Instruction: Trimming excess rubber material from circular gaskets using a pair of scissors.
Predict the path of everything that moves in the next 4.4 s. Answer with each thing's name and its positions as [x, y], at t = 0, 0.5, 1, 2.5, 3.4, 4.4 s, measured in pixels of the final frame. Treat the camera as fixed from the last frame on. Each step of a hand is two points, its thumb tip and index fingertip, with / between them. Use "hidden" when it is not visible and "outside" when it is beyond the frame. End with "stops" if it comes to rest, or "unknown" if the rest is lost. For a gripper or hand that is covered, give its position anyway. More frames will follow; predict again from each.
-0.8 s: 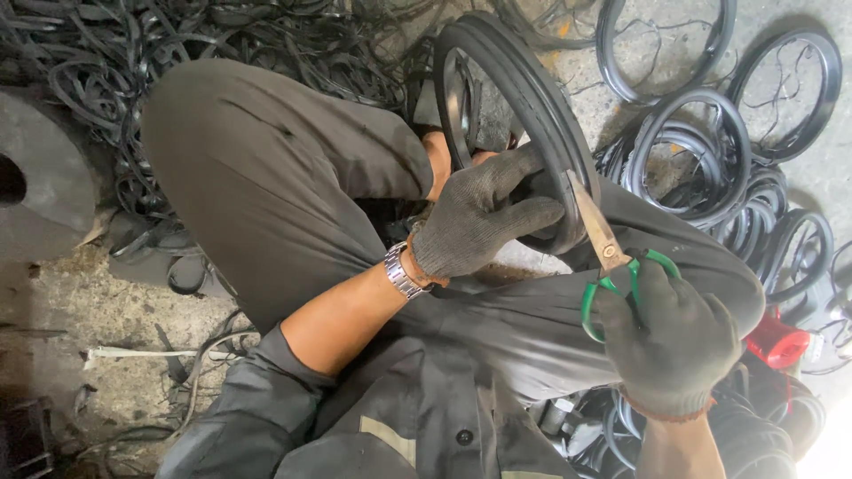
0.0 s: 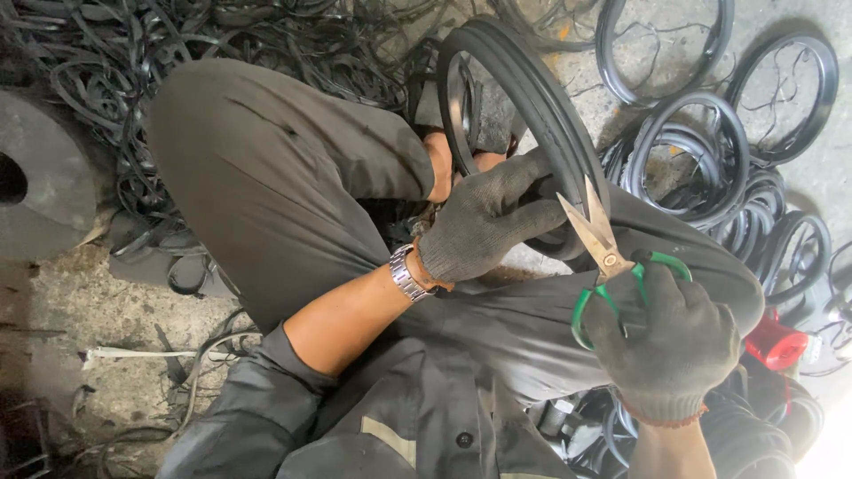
green-handled scissors: [614, 266] [607, 257] [614, 257] [652, 258] [620, 260] [634, 259]
left hand: [557, 212]/[567, 155] [556, 210]/[563, 158] [556, 211]/[562, 160] [558, 211]/[574, 161] [560, 221]/[568, 159] [564, 227]/[575, 172]
right hand: [598, 299]/[642, 267] [582, 299]/[639, 262] [592, 290]/[648, 271] [625, 290]/[658, 270] [599, 293]/[649, 275] [618, 289]/[656, 267]

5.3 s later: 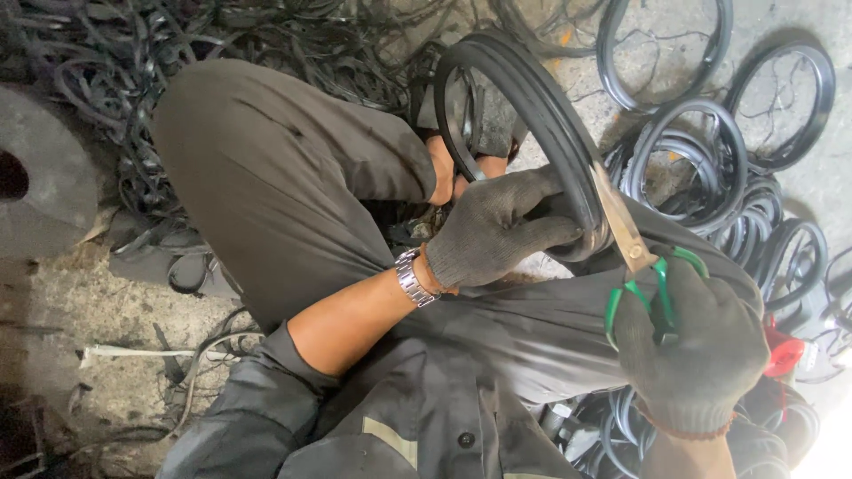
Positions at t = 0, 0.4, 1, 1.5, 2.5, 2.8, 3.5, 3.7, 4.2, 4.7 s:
black rubber ring gasket: [523, 144] [519, 145] [519, 144] [521, 146] [517, 155] [513, 162] [502, 139] [500, 140] [501, 138] [516, 143]
green-handled scissors: [639, 258] [623, 255] [642, 271] [604, 269] [631, 275] [609, 274] [595, 278] [594, 277] [600, 270] [597, 269]
left hand: [568, 233]/[582, 196] [571, 236]/[572, 216] [555, 213]/[567, 173] [548, 205]/[558, 154] [551, 207]/[557, 153] [544, 202]/[562, 168] [542, 201]/[550, 159] [543, 201]/[549, 161] [548, 210]/[556, 175] [552, 221]/[558, 177]
right hand: [621, 295]/[661, 266] [608, 289]/[662, 259] [635, 300]/[664, 280] [584, 297]/[634, 268] [618, 297]/[638, 286] [591, 302]/[620, 285] [571, 299]/[623, 281] [573, 298]/[625, 279] [582, 295]/[632, 274] [576, 302]/[624, 268]

